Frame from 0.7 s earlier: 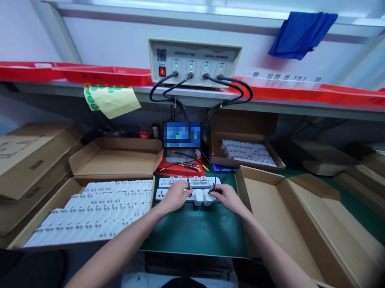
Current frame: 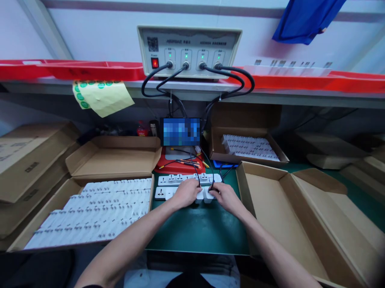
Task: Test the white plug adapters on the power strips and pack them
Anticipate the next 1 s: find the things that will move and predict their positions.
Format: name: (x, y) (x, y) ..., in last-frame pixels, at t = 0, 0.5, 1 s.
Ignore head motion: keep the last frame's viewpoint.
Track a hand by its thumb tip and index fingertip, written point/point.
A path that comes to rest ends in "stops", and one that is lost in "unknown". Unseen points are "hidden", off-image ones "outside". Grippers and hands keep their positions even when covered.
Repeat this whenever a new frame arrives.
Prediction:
black test cable: (197, 172) (199, 168) (203, 162)
left hand: (201, 190)/(200, 194) (202, 195)/(202, 192) (182, 200)/(182, 186)
right hand: (210, 193)/(211, 196) (214, 191)/(218, 195) (190, 197)/(181, 186)

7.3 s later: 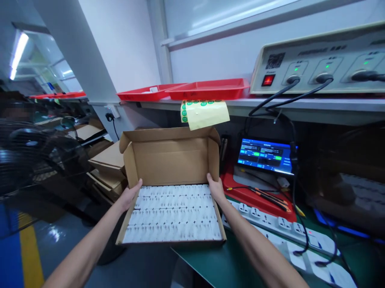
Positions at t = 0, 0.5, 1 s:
cardboard box of white adapters: (172, 196) (172, 206) (183, 220)
left hand: (144, 180)/(143, 181) (140, 193)/(140, 184) (122, 234)/(126, 214)
right hand: (209, 174)/(207, 175) (215, 196)/(213, 175) (236, 239)/(224, 221)

